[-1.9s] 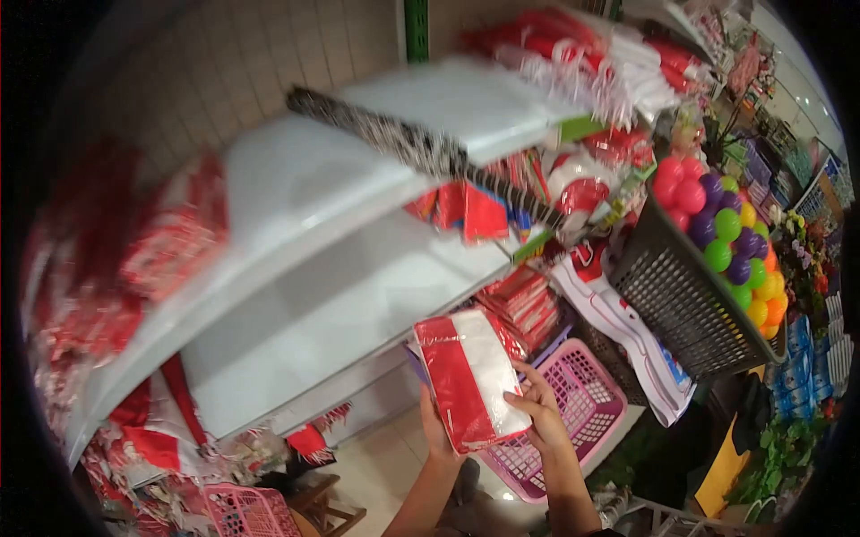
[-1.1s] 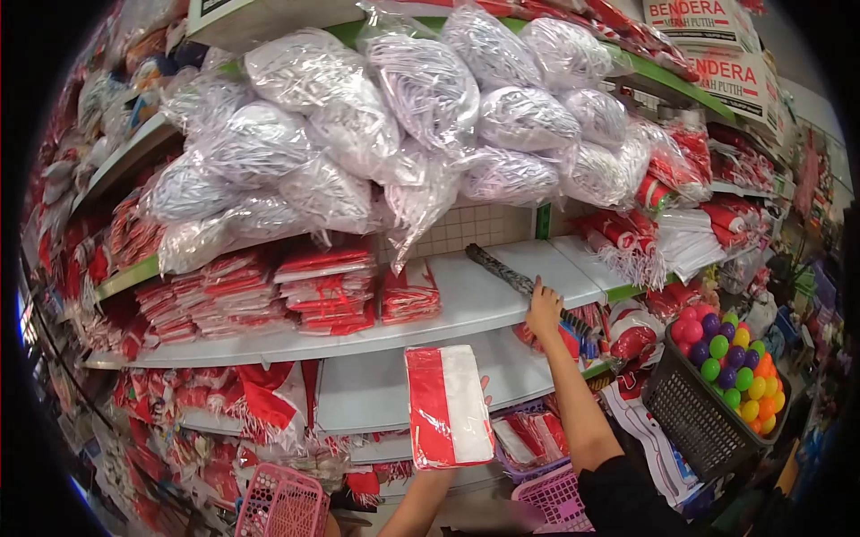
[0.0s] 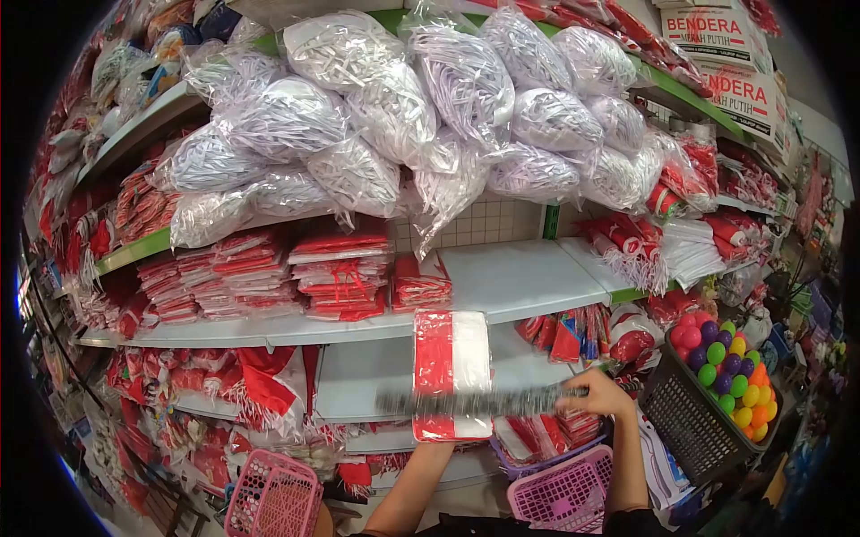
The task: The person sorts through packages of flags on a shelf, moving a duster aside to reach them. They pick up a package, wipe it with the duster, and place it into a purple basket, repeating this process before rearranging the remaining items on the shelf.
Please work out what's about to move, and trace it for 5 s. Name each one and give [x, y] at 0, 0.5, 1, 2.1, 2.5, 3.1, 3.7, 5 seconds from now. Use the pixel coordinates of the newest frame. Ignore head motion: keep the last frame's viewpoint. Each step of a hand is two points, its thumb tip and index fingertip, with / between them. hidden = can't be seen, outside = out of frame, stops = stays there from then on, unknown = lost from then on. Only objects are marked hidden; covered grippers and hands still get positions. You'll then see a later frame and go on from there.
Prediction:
black and white duster: [497, 403] [522, 339] [504, 337] [526, 351] [553, 284] stops
red and white flag package: [451, 375] [460, 380] [469, 389] [461, 379] [456, 381] [434, 300] [422, 274] [422, 274]
left hand: [431, 370]/[461, 347] [456, 368]/[441, 354] [437, 389]/[458, 373] [429, 377]/[464, 362] [425, 376]/[458, 361] [414, 289]/[434, 274] [424, 315]/[438, 306] [523, 428]/[523, 424]
right hand: [558, 403]/[569, 397] [514, 391]/[514, 389] [500, 401]/[515, 377] [561, 394]/[571, 383] [557, 307]/[568, 293] [461, 339]/[457, 321] [448, 296]/[450, 283] [531, 448]/[534, 441]

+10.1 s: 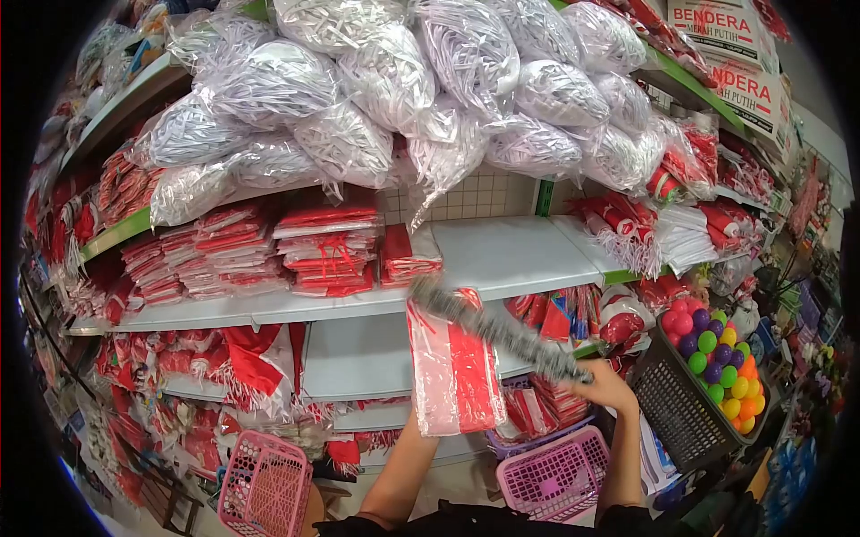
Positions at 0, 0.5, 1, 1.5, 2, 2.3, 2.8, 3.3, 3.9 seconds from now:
black and white duster: [515, 338] [539, 290] [548, 262] stops
red and white flag package: [454, 362] [451, 356] [440, 319] [418, 253] [411, 246] stops
left hand: [430, 346]/[467, 332] [428, 343]/[464, 329] [404, 304]/[437, 290] [408, 272]/[437, 265] [445, 294]/[459, 286] [501, 364]/[513, 364] [505, 415]/[516, 417] [519, 416]/[515, 409] [501, 388]/[515, 383]
right hand: [561, 388]/[562, 374] [573, 334]/[581, 323] [499, 334]/[498, 311] [434, 269]/[434, 257] [480, 293]/[488, 272] [553, 394]/[557, 391] [530, 430]/[537, 423] [520, 431]/[522, 426] [549, 413]/[554, 400]

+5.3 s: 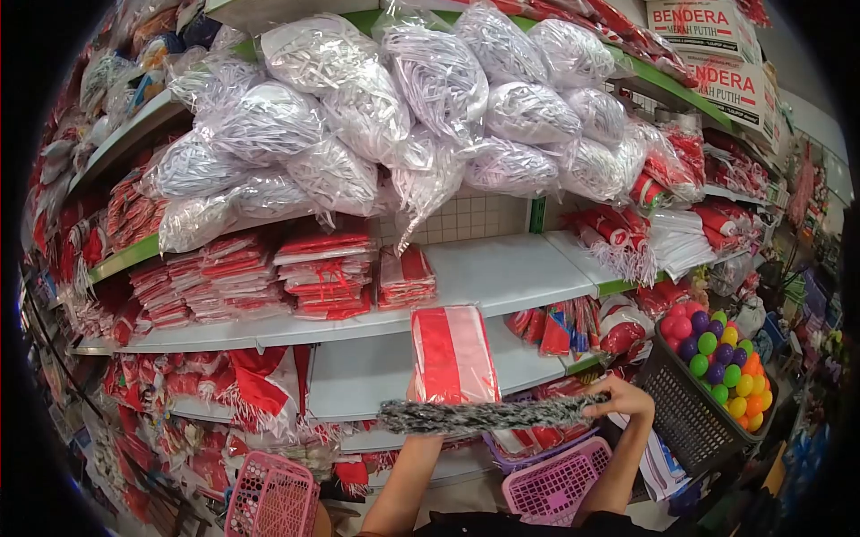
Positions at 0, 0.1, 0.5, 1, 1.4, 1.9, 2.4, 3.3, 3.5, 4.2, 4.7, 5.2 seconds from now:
black and white duster: [508, 415] [527, 326] [502, 389] [513, 372] [520, 331] [523, 338] [488, 423] [495, 419] [521, 350] [535, 283] [506, 275] [506, 275]
red and white flag package: [454, 360] [464, 368] [453, 367] [448, 377] [454, 390] [469, 389] hidden hidden hidden hidden [423, 297] [405, 267]
left hand: [415, 371]/[433, 361] [421, 370]/[440, 360] [415, 373]/[432, 365] [408, 381]/[429, 372] [429, 378]/[452, 361] [429, 389]/[423, 365] unknown
right hand: [584, 400]/[581, 392] [581, 371]/[584, 366] [577, 391]/[581, 384] [571, 392]/[575, 388] [537, 386]/[541, 382] [495, 404]/[502, 384] [565, 428]/[565, 423] [572, 429]/[569, 414] [572, 405]/[574, 395] [541, 296]/[550, 273] [454, 335]/[449, 317] [427, 276]/[424, 266]

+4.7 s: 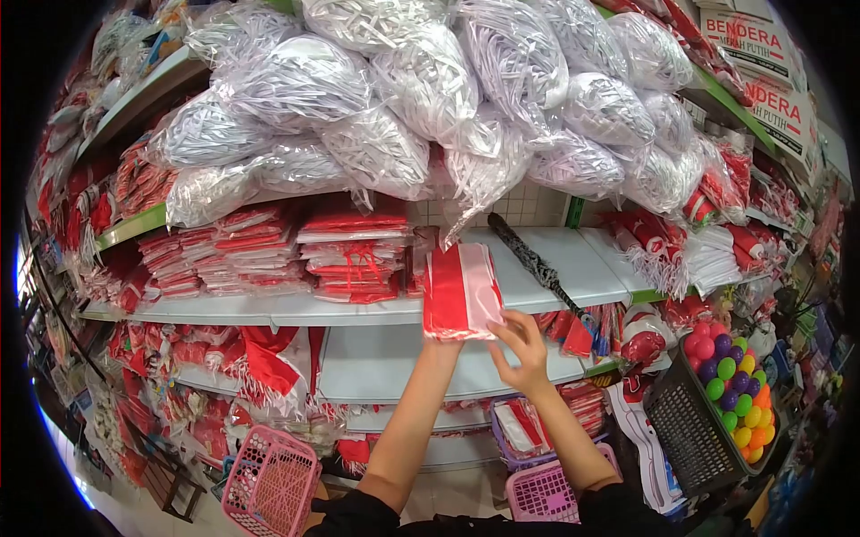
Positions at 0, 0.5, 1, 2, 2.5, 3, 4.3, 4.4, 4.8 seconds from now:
black and white duster: [540, 270] [540, 270] [540, 270] [540, 270] [540, 270] [540, 270] [541, 374] [534, 389] [538, 359]
red and white flag package: [461, 291] [439, 253] stops
red and white flag package: hidden hidden hidden [546, 409] [544, 428] [541, 401] hidden hidden hidden
right hand: [495, 341]/[494, 323] [465, 269]/[463, 257] [547, 412]/[552, 403] [547, 435]/[550, 431] [556, 445]/[564, 439] [556, 418]/[560, 399] [595, 408]/[600, 397] [593, 420]/[593, 410] [589, 404]/[595, 397]

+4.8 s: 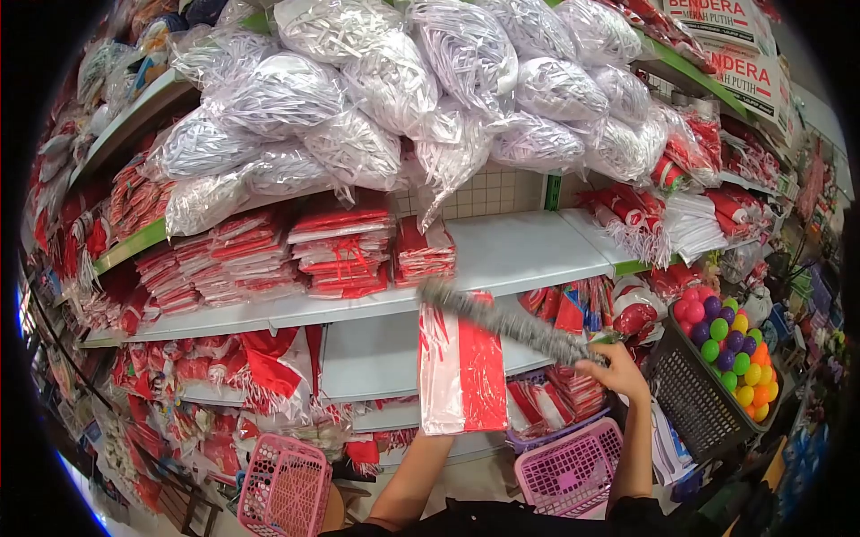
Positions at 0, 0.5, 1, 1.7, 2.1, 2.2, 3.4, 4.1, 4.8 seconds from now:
black and white duster: [524, 330] [502, 355] [544, 313] [528, 399] [554, 331] [533, 391] [552, 251] stops
red and white flag package: hidden [455, 366] [494, 371] hidden hidden hidden hidden [425, 243] [416, 250]
right hand: [578, 368]/[585, 361] [552, 394]/[556, 384] [519, 384]/[533, 353] [594, 407]/[593, 390] [602, 383]/[608, 369] [600, 411]/[599, 394] [521, 292]/[521, 277] [453, 253]/[447, 233] [539, 383]/[540, 374]

